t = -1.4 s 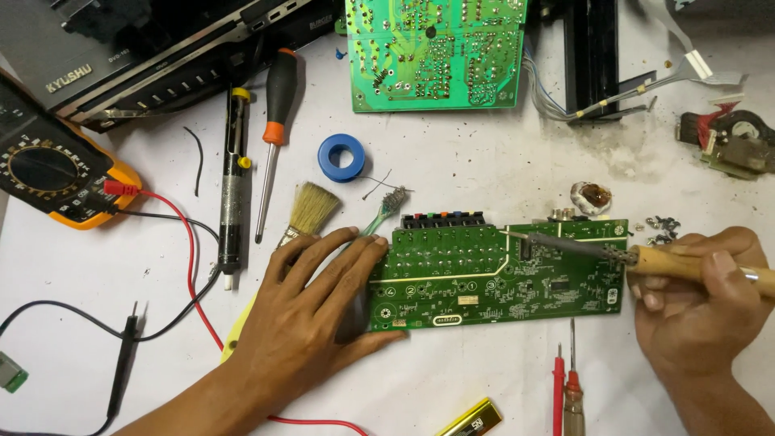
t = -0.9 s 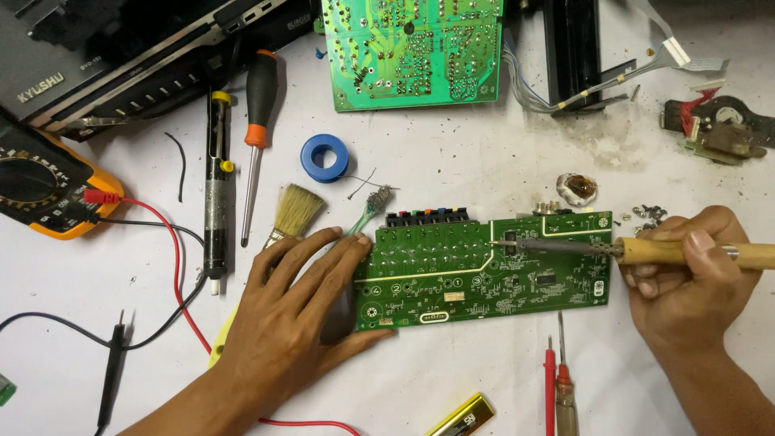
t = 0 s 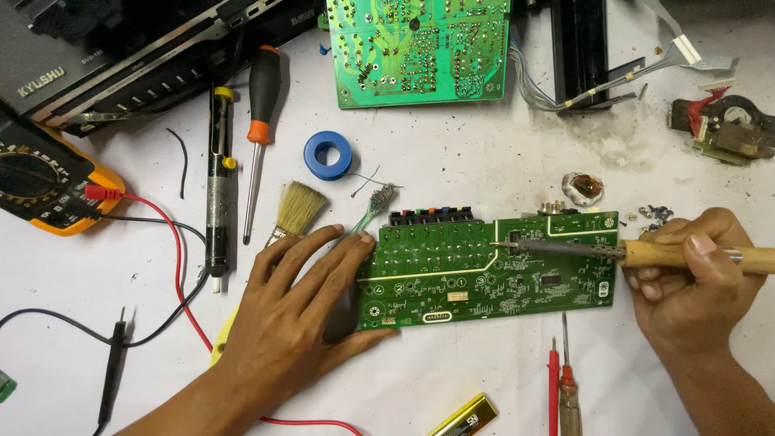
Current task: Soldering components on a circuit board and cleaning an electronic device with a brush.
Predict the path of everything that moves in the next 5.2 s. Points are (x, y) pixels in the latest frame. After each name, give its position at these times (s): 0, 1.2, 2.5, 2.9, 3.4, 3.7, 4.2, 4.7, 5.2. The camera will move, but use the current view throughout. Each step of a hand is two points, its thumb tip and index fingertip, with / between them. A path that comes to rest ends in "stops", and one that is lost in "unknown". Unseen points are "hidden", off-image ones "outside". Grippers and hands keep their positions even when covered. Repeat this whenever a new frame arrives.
soldering iron with wooden handle: (634, 253) (662, 274) (632, 279) (633, 278) (638, 279) (639, 278) (629, 283) (625, 281) (625, 279)
right hand: (684, 239)/(675, 250) (722, 271)/(711, 284) (672, 267)/(664, 280) (675, 268)/(669, 283) (685, 266)/(676, 278) (686, 267)/(678, 280) (671, 271)/(665, 283) (663, 271)/(663, 282) (662, 271)/(657, 278)

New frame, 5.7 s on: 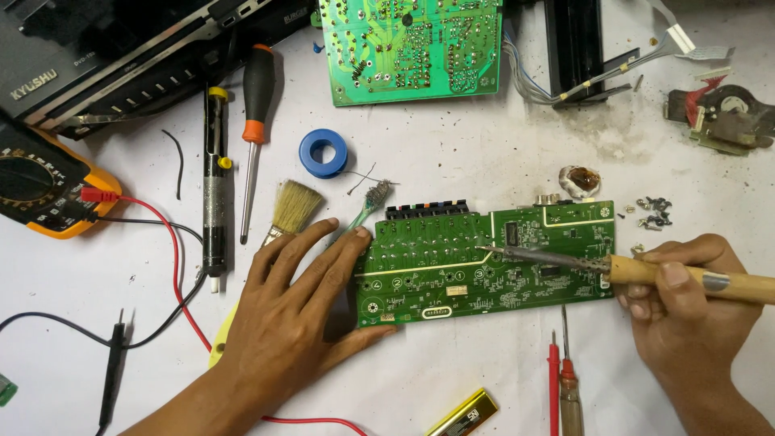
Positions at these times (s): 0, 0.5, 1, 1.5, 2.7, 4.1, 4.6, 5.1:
soldering iron with wooden handle: (624, 270) (630, 263) (625, 261) (624, 263) (614, 271) (607, 273) stops
right hand: (664, 259)/(660, 269) (669, 253)/(659, 262) (664, 251)/(653, 261) (659, 252)/(654, 265) (652, 263)/(644, 273) (646, 267)/(640, 275) (641, 267)/(634, 273) (641, 266)/(631, 272)

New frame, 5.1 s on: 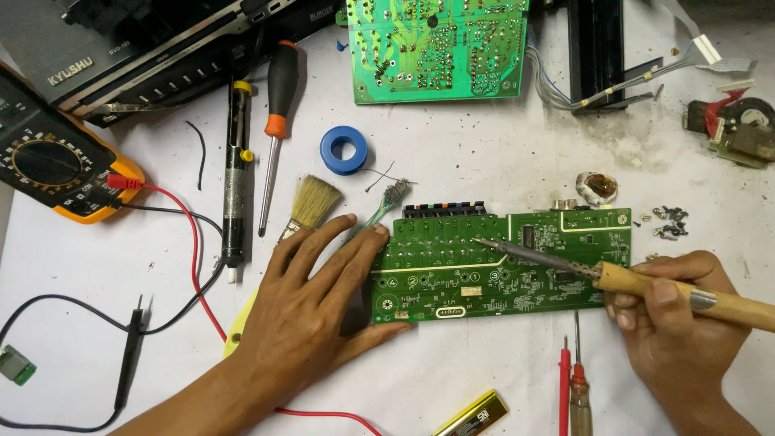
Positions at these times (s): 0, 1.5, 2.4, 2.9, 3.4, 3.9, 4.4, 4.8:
right hand: (657, 275)/(646, 281) (657, 272)/(648, 278) (649, 288)/(646, 293) (641, 288)/(642, 289) (643, 284)/(637, 292) (664, 284)/(648, 284) (651, 282)/(638, 288) (649, 286)/(638, 286)

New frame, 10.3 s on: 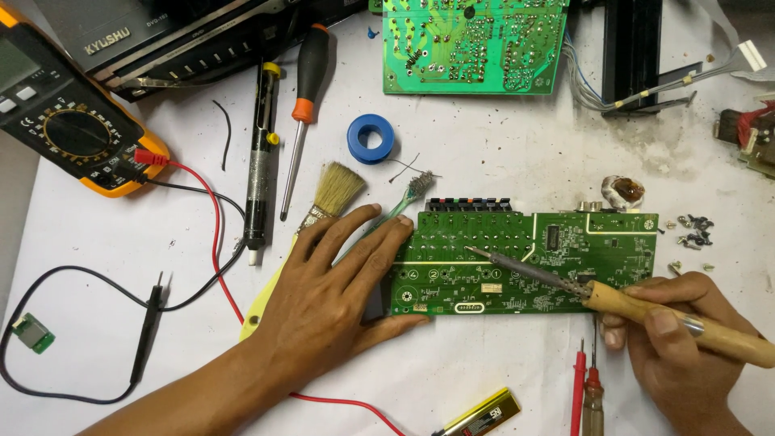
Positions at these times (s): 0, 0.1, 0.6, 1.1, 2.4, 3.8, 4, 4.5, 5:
soldering iron with wooden handle: (613, 302) (613, 302) (618, 294) (614, 294) (644, 282) (617, 298) (615, 298) stops
left hand: (434, 313)/(406, 223) (433, 313)/(406, 224) (432, 314)/(408, 225) (432, 314)/(408, 225) (418, 318)/(411, 226) (438, 330)/(416, 234) stops
right hand: (650, 306)/(639, 301) (651, 307)/(640, 301) (664, 303)/(650, 296) (654, 303)/(636, 294) (738, 307)/(681, 286) (651, 306)/(657, 301) (647, 308)/(654, 298) (642, 302)/(645, 300) (641, 299)/(640, 301)

